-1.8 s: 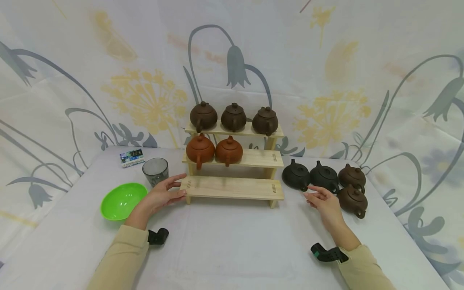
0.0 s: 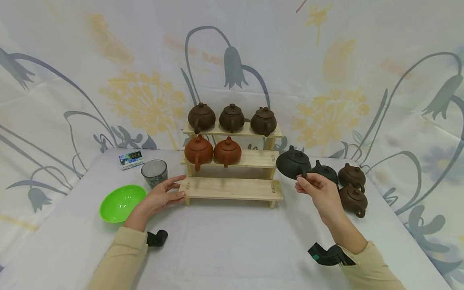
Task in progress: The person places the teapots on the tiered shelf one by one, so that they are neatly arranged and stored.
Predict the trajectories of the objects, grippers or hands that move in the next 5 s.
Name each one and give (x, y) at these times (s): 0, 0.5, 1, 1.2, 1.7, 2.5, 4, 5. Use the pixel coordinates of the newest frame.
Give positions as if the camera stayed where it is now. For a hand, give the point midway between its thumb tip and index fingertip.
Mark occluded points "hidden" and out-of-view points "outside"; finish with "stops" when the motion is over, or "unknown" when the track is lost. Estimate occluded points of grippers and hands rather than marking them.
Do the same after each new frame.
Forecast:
black clay teapot: (293, 164) (271, 161) (260, 157) stops
black clay teapot: (325, 173) (325, 173) (325, 173) (325, 173) (325, 173) (325, 173) (314, 184) (274, 194)
right hand: (299, 179) (277, 175) (263, 172) (261, 171) (277, 175) (321, 185) (313, 194) (277, 214)

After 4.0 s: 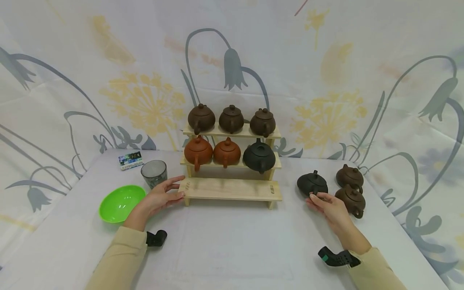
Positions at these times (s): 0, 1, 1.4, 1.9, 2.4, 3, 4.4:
black clay teapot: (312, 184) (273, 195) (247, 195) (219, 192) (203, 185) stops
right hand: (312, 194) (276, 215) (250, 216) (222, 213) (202, 203) (200, 201) (321, 200)

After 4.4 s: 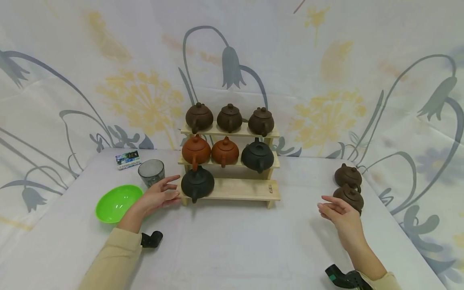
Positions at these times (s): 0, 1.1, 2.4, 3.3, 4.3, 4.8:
brown clay teapot: (348, 197) (348, 197) (285, 197) (232, 187) (228, 184) (228, 184)
right hand: (320, 199) (353, 214) (287, 216) (233, 206) (260, 204) (302, 200)

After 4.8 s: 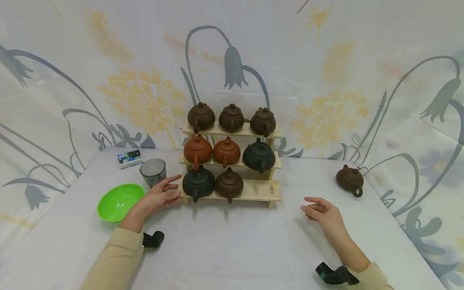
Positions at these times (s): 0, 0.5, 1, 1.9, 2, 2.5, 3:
brown clay teapot: (349, 179) (349, 179) (349, 179) (332, 185) (326, 186) (303, 185) (278, 193)
right hand: (304, 201) (330, 198) (358, 190) (327, 198) (324, 199) (304, 206) (284, 213)

